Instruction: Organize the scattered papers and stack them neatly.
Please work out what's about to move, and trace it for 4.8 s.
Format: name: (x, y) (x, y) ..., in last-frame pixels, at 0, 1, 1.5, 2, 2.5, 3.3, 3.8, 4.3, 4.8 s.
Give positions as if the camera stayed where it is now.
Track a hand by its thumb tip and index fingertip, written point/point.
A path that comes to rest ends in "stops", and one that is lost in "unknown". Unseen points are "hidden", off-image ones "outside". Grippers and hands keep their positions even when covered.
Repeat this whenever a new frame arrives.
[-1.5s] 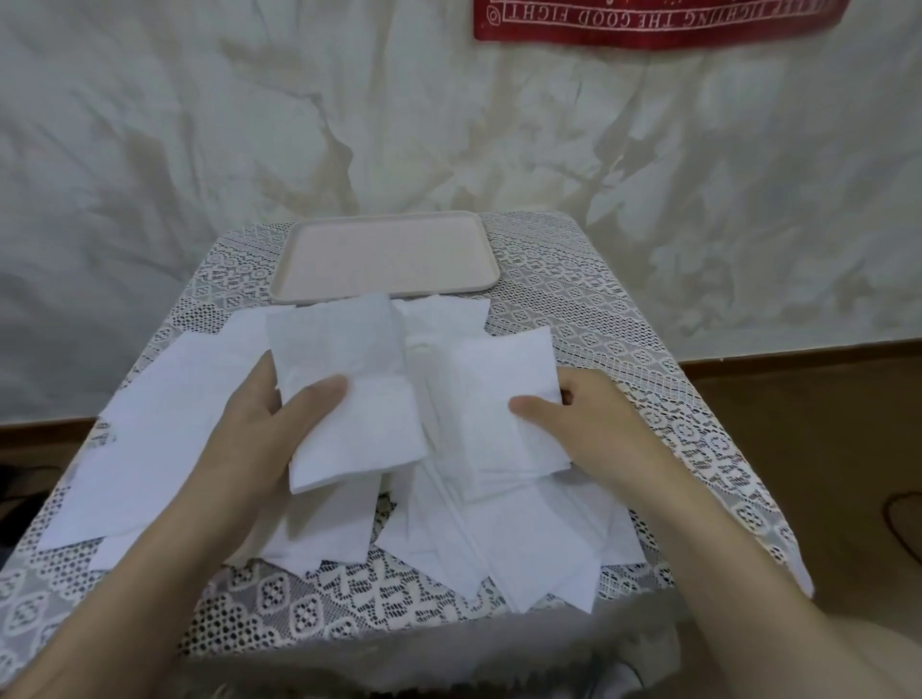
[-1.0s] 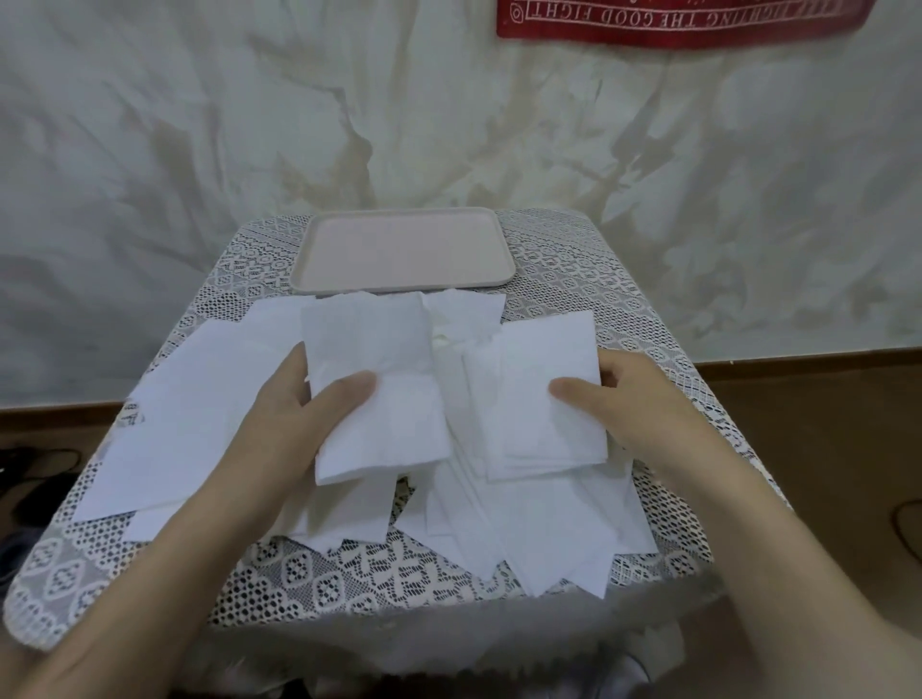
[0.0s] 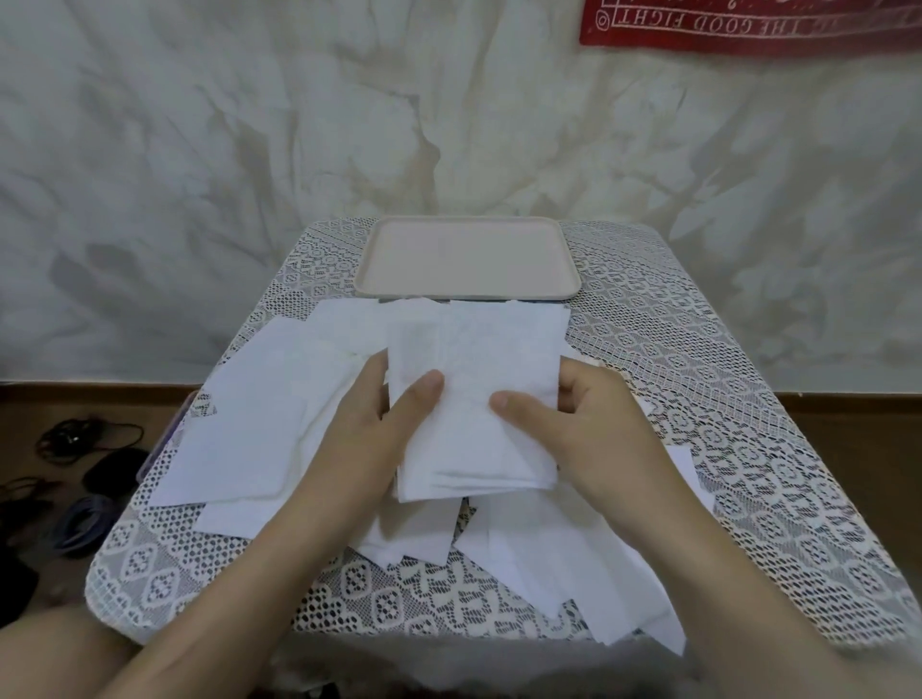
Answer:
thick stack of white paper napkins: (461, 408) (466, 402) (462, 405) (448, 356) (477, 349) (468, 433) (475, 432) (495, 425) (460, 404)
left hand: (434, 373)/(434, 350) (423, 360)/(441, 342) (447, 360)/(444, 349) (432, 346)/(429, 325) (477, 405)/(447, 309) (454, 379)/(448, 346) (460, 360)/(471, 343) (496, 399)/(483, 364) (460, 380)/(458, 364)
right hand: (496, 395)/(494, 389) (493, 386)/(548, 430) (492, 403)/(524, 419) (470, 403)/(479, 384) (501, 397)/(521, 319) (489, 421)/(483, 370) (492, 364)/(475, 369) (526, 358)/(513, 405) (600, 409)/(626, 429)

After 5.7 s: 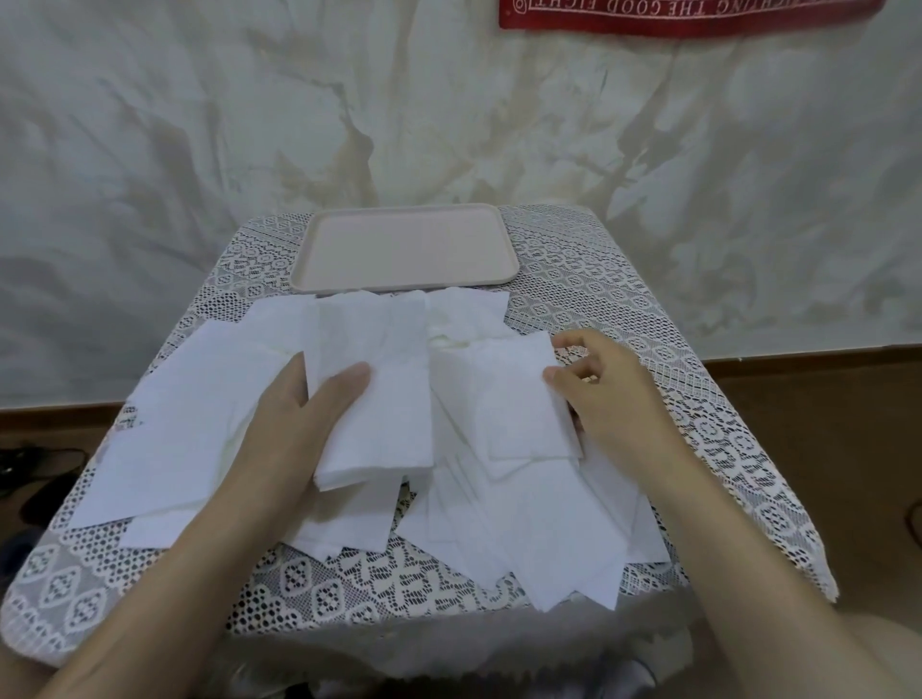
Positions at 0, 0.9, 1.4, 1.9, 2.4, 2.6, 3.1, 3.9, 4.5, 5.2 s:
thick stack of white paper napkins: (370, 389) (371, 390) (372, 390) (374, 391) (349, 386) (341, 382) (344, 387) (349, 387) (346, 393) (384, 392)
small bunch of white paper napkins: (523, 396) (520, 400) (520, 403) (544, 450) (516, 368) (483, 362) (509, 407) (524, 401) (434, 383) (424, 392)
left hand: (360, 362)/(365, 346) (361, 365)/(362, 347) (364, 364)/(364, 354) (374, 363)/(368, 351) (348, 362)/(348, 346) (338, 356)/(338, 347) (339, 360)/(341, 349) (323, 354)/(335, 361) (319, 341)/(352, 364) (334, 347)/(365, 354)
right hand: (544, 367)/(544, 342) (516, 383)/(555, 395) (508, 390)/(539, 402) (537, 445)/(548, 448) (524, 370)/(519, 378) (495, 365)/(497, 362) (524, 394)/(532, 406) (524, 380)/(524, 382) (434, 364)/(426, 357) (452, 358)/(438, 351)

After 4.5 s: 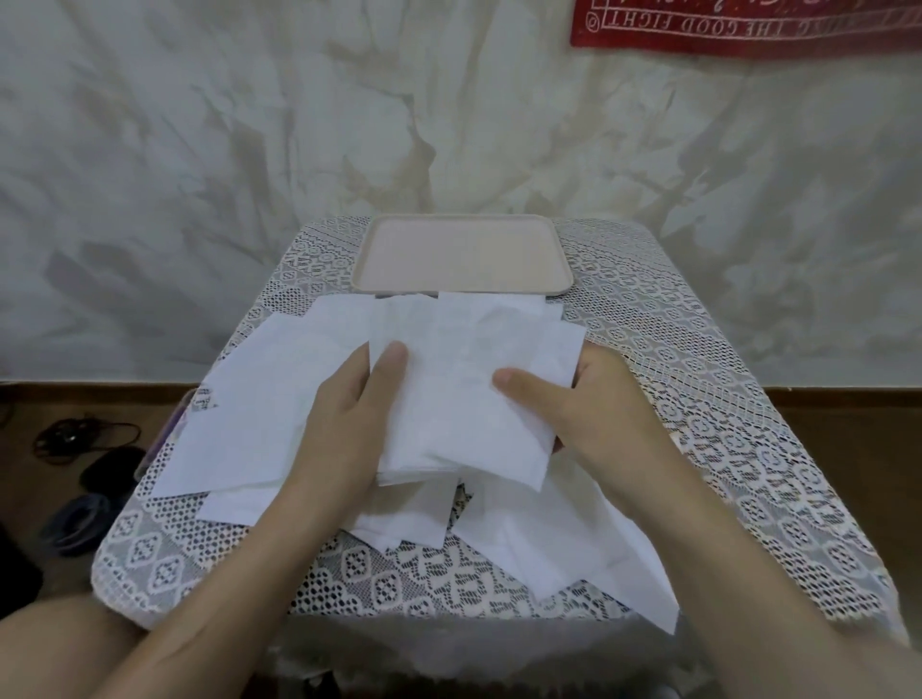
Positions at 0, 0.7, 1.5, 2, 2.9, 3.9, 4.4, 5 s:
thick stack of white paper napkins: (415, 392) (451, 394) (465, 394) (458, 394) (469, 421) (436, 384) (456, 392) (464, 392)
small bunch of white paper napkins: hidden hidden hidden hidden hidden (542, 429) (552, 428) (600, 419)
left hand: (395, 341)/(420, 364) (409, 347)/(434, 356) (421, 355)/(438, 344) (428, 373)/(432, 339) (453, 369)/(446, 341) (434, 380)/(425, 362) (443, 387)/(447, 363) (463, 388)/(457, 366)
right hand: (503, 371)/(495, 363) (520, 366)/(507, 358) (529, 351)/(542, 364) (482, 356)/(502, 361) (484, 372)/(464, 370) (559, 405)/(577, 406) (576, 409)/(599, 420) (609, 413)/(615, 419)

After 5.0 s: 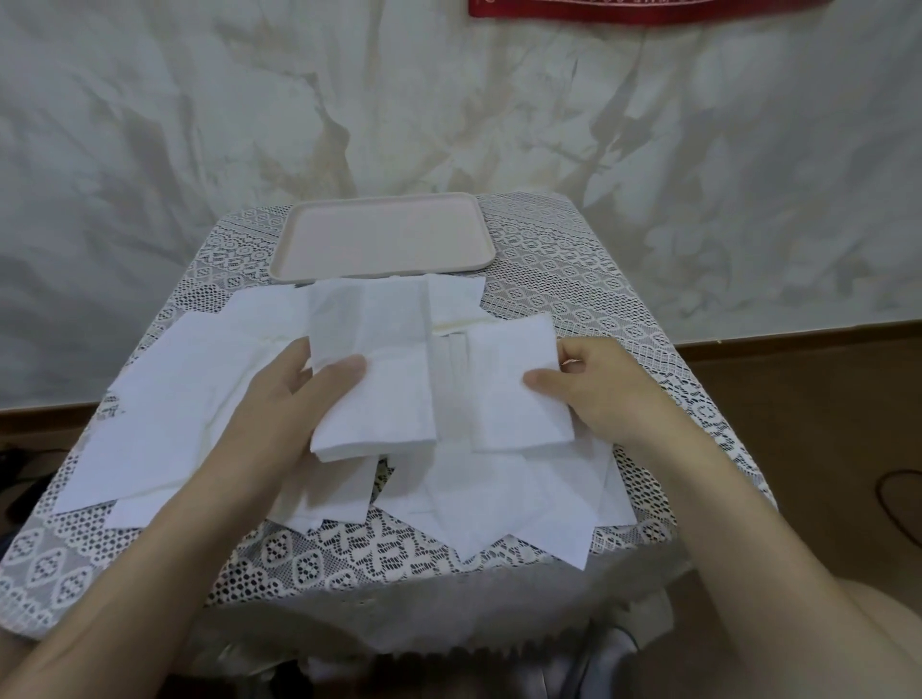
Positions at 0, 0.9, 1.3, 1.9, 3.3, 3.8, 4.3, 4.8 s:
thick stack of white paper napkins: (372, 368) (351, 361) (349, 363) (358, 363) (369, 384) (384, 368) stops
small bunch of white paper napkins: (517, 382) (523, 313) (494, 355) (502, 392) (422, 329) (414, 360) (412, 359) hidden
left hand: (365, 363)/(366, 343) (332, 351)/(345, 339) (329, 355)/(339, 339) (351, 354)/(346, 337) (341, 350)/(341, 322) (334, 338)/(334, 321) (339, 352)/(341, 326) (330, 338)/(339, 314)
right hand: (524, 375)/(532, 381) (543, 312)/(537, 314) (516, 342)/(513, 347) (502, 392)/(510, 400) (418, 331)/(422, 339) (434, 346)/(426, 352) (422, 346)/(421, 351) (417, 336)/(428, 356)

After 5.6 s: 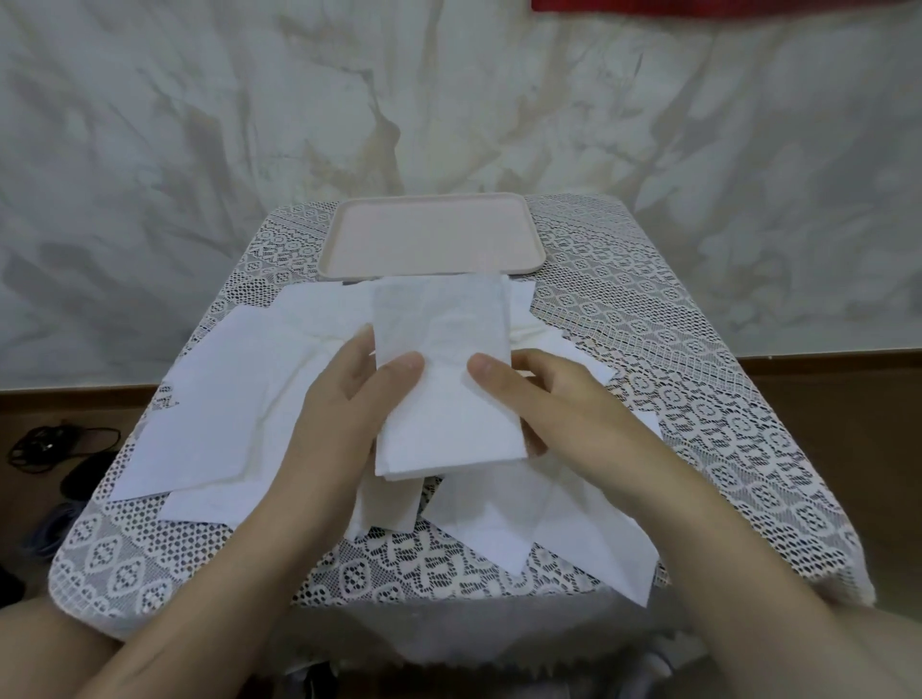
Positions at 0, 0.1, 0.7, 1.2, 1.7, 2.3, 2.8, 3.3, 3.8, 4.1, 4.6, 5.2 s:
thick stack of white paper napkins: (447, 376) (444, 378) (403, 344) (432, 327) (433, 319) (439, 319) (448, 428) (466, 402) (456, 404) (443, 392) (407, 379) (407, 382)
small bunch of white paper napkins: hidden hidden hidden hidden hidden hidden hidden hidden (591, 478) (574, 442) (508, 417) (515, 415)
left hand: (413, 364)/(422, 332) (408, 364)/(432, 342) (379, 330)/(395, 313) (389, 340)/(382, 294) (427, 374)/(396, 286) (397, 328)/(392, 291) (416, 382)/(432, 347) (471, 390)/(453, 357) (446, 391)/(452, 361) (428, 378)/(437, 351) (395, 370)/(397, 342) (393, 372)/(400, 345)
right hand: (464, 352)/(472, 369) (469, 361)/(460, 389) (424, 374)/(431, 371) (459, 311)/(465, 296) (429, 388)/(460, 296) (470, 334)/(473, 304) (465, 402)/(454, 383) (511, 386)/(511, 398) (593, 455)/(623, 440) (583, 394)/(604, 398) (500, 375)/(507, 331) (532, 389)/(564, 385)

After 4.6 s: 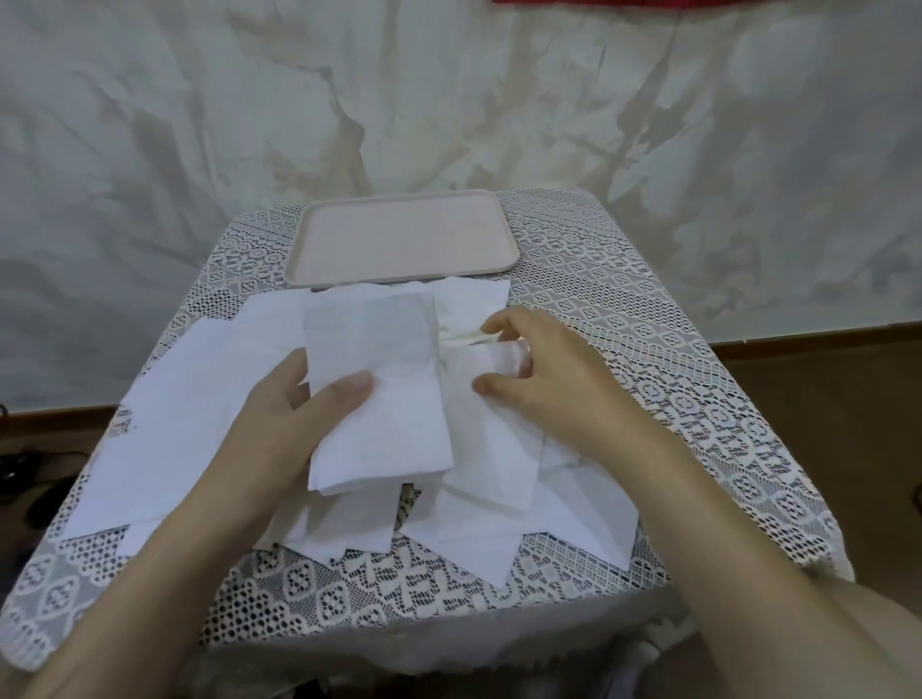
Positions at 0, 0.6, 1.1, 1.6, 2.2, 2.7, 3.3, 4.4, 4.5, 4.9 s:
small bunch of white paper napkins: (487, 422) (494, 419) (503, 417) (521, 409) (545, 404) (589, 440) (560, 425) (557, 367) (524, 369) (487, 341)
left hand: (363, 384)/(367, 352) (361, 385)/(369, 354) (363, 384)/(373, 356) (366, 377)/(355, 340) (362, 380)/(360, 349) (366, 380)/(366, 351) (374, 381)/(387, 346) (361, 363)/(370, 343) (364, 360)/(372, 340) (350, 352)/(327, 340)
right hand: (476, 380)/(482, 333) (509, 392)/(542, 386) (543, 384)/(564, 387) (537, 372)/(542, 385) (548, 379)/(547, 370) (582, 405)/(581, 418) (549, 408)/(554, 401) (556, 349)/(542, 334) (527, 354)/(512, 332) (491, 327)/(483, 301)

